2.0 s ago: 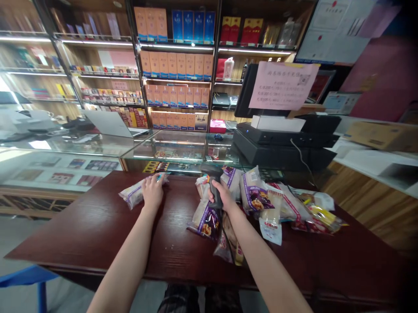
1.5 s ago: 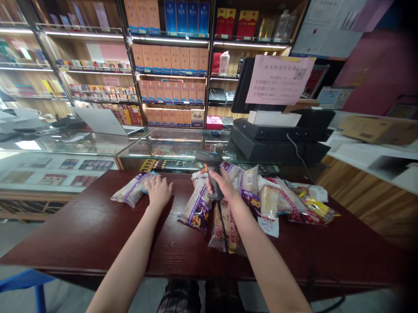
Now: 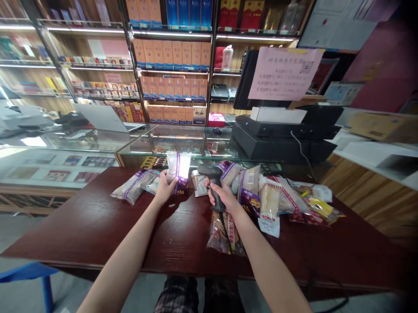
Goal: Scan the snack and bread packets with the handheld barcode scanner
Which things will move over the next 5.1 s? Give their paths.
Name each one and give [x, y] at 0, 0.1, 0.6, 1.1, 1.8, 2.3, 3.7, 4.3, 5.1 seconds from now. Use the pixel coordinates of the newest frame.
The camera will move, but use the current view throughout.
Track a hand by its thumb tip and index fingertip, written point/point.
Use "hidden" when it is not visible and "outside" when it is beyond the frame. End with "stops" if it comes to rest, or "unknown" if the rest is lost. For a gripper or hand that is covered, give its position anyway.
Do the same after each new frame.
black handheld barcode scanner: [214, 183] [214, 182] [215, 182] [216, 182] [229, 179] [229, 177] [214, 187] [214, 185] [217, 182]
purple-trimmed bread packet: [178, 170] [178, 170] [164, 181] [159, 177] [159, 180] stops
small white cake packet: [199, 183] [199, 183] [199, 183] [199, 183] [203, 182] [195, 181] [183, 172] [163, 167] [145, 167]
left hand: [176, 177]/[170, 171] [176, 177]/[170, 171] [161, 178]/[149, 166] [178, 185]/[175, 176] [202, 194]/[193, 173] [191, 190]/[187, 179] [173, 185]/[176, 170] [163, 176]/[156, 169] [160, 175]/[147, 167]
right hand: [211, 183]/[209, 184] [211, 183]/[209, 183] [213, 182]/[206, 182] [213, 182]/[206, 183] [227, 175]/[220, 176] [226, 176]/[219, 176] [207, 188]/[208, 187] [209, 186]/[206, 186] [213, 184]/[210, 185]

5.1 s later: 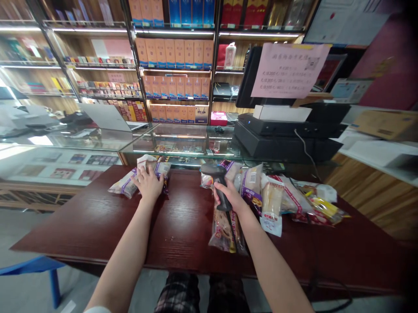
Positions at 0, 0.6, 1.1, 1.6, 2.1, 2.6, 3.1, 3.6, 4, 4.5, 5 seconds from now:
black handheld barcode scanner: [219, 181] [230, 180] [225, 178] [228, 180] [228, 178] [217, 183] [215, 185] [218, 184] [219, 183] [220, 181] [232, 180]
purple-trimmed bread packet: [230, 170] [230, 170] [211, 181] [202, 177] [192, 172] [182, 170] [184, 174] [177, 168] [165, 169] [158, 167] [161, 167]
left hand: [162, 174]/[149, 165] [212, 214]/[213, 186] [200, 188]/[198, 179] unknown
right hand: [215, 182]/[211, 183] [225, 177]/[223, 179] [222, 174]/[218, 177] [224, 176]/[221, 177] [224, 178]/[220, 178] [214, 187]/[210, 186] [208, 191]/[208, 189] [214, 186]/[209, 186] [214, 185]/[210, 185] [217, 184]/[212, 184] [229, 177]/[224, 176]

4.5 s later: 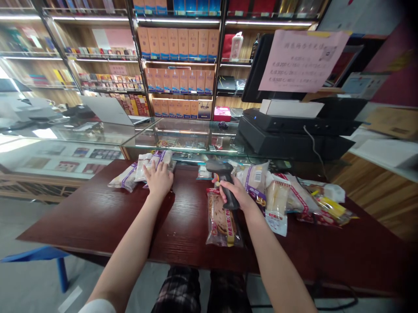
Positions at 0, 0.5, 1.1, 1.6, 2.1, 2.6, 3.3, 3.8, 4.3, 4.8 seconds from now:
black handheld barcode scanner: [224, 178] [237, 177] [243, 172] [240, 176] [222, 181] [224, 180] [230, 177] [241, 176] [249, 174] [247, 172]
small clear snack packet with teal ends: [204, 171] [204, 171] [207, 171] [200, 163] [191, 164] [191, 164] [154, 160] stops
large red-labelled bread packet: [222, 218] [222, 218] [222, 218] [222, 218] [222, 218] [222, 218] [222, 218] [222, 218] [222, 216] [200, 208]
left hand: [170, 173]/[170, 164] [171, 173]/[171, 161] [208, 176]/[197, 173] [198, 174]/[193, 162] [187, 176]/[184, 161] [187, 176]/[184, 161] [159, 165]/[150, 158] [167, 167]/[164, 162] [213, 196]/[208, 191] [195, 179]/[194, 175]
right hand: [221, 181]/[216, 181] [233, 174]/[229, 173] [239, 172]/[234, 172] [234, 174]/[230, 173] [217, 181]/[213, 182] [219, 181]/[213, 180] [226, 177]/[222, 177] [236, 173]/[232, 174] [246, 170]/[241, 170] [245, 170]/[241, 171]

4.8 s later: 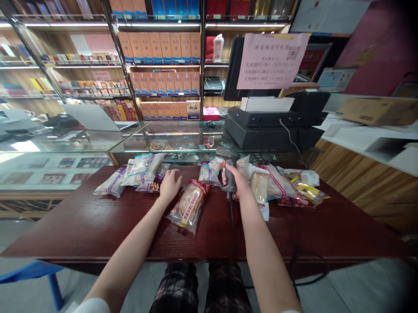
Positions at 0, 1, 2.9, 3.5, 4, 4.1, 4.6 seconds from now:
black handheld barcode scanner: [229, 166] [225, 167] [235, 170] [258, 164] [241, 167] [240, 167] [237, 167]
large red-labelled bread packet: [189, 205] [173, 176] [133, 133] [137, 165] [151, 201] stops
purple-trimmed bread packet: [210, 173] [210, 173] [210, 173] [210, 173] [211, 173] [210, 172] [199, 170]
left hand: [183, 177]/[182, 174] [167, 169]/[177, 171] [137, 144]/[126, 133] [165, 156]/[155, 147] [215, 179]/[203, 169] [214, 180]/[202, 169] [200, 176]/[192, 170]
right hand: [225, 164]/[223, 165] [219, 167]/[217, 168] [231, 165]/[226, 167] [259, 162]/[250, 165] [239, 162]/[232, 165] [237, 162]/[231, 163] [235, 163]/[229, 167]

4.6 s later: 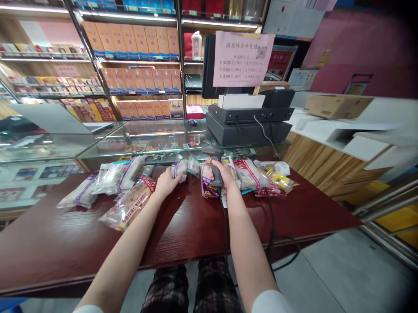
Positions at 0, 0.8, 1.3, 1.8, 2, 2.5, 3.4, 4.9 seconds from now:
black handheld barcode scanner: [215, 163] [213, 167] [214, 169] [214, 168] [213, 167] [205, 171] [205, 171] [209, 173]
purple-trimmed bread packet: [180, 170] [175, 167] [174, 170] [171, 169] [168, 166] [162, 164] [157, 164] [132, 176]
left hand: [181, 176]/[173, 170] [181, 180]/[165, 160] [176, 174]/[170, 163] [175, 171]/[164, 161] [174, 171]/[163, 157] [167, 165]/[156, 155] [163, 164]/[151, 155] [151, 187]/[148, 179]
right hand: [212, 160]/[208, 164] [208, 165]/[207, 166] [207, 166]/[209, 166] [207, 168]/[209, 167] [207, 168]/[207, 167] [201, 173]/[199, 171] [201, 173]/[198, 172] [204, 169]/[201, 172]

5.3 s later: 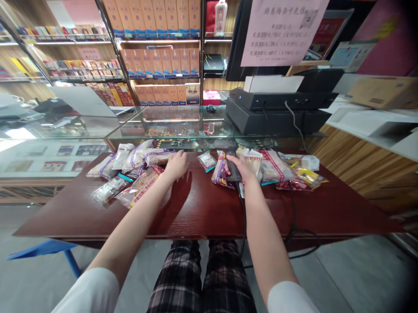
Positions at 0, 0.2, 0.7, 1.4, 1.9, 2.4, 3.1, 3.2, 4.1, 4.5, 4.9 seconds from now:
black handheld barcode scanner: [231, 162] [231, 161] [232, 159] [229, 159] [219, 160] [211, 164] [213, 163] [213, 163] [221, 162] [241, 156] [249, 159]
small clear snack packet with teal ends: [207, 161] [207, 161] [207, 161] [181, 151] [172, 148] [173, 150] [162, 147] [156, 149] [144, 153] [141, 152] [141, 156]
purple-trimmed bread packet: [221, 171] [221, 171] [221, 171] [221, 171] [221, 171] [221, 171] [221, 171] [221, 171] [221, 171] [221, 171] [216, 163]
left hand: [186, 164]/[187, 156] [198, 158]/[196, 153] [203, 161]/[198, 155] [181, 157]/[173, 152] [171, 152]/[167, 148] [171, 152]/[169, 151] [164, 153]/[154, 144] [157, 152]/[142, 144] [161, 162]/[155, 153] [162, 161]/[160, 151] [210, 175]/[205, 161]
right hand: [226, 156]/[223, 158] [227, 156]/[224, 159] [227, 155]/[223, 157] [225, 155]/[222, 158] [215, 160]/[212, 161] [204, 163]/[204, 165] [208, 162]/[204, 164] [208, 162]/[205, 164] [216, 157]/[213, 159] [233, 154]/[234, 156] [245, 158]/[240, 160]

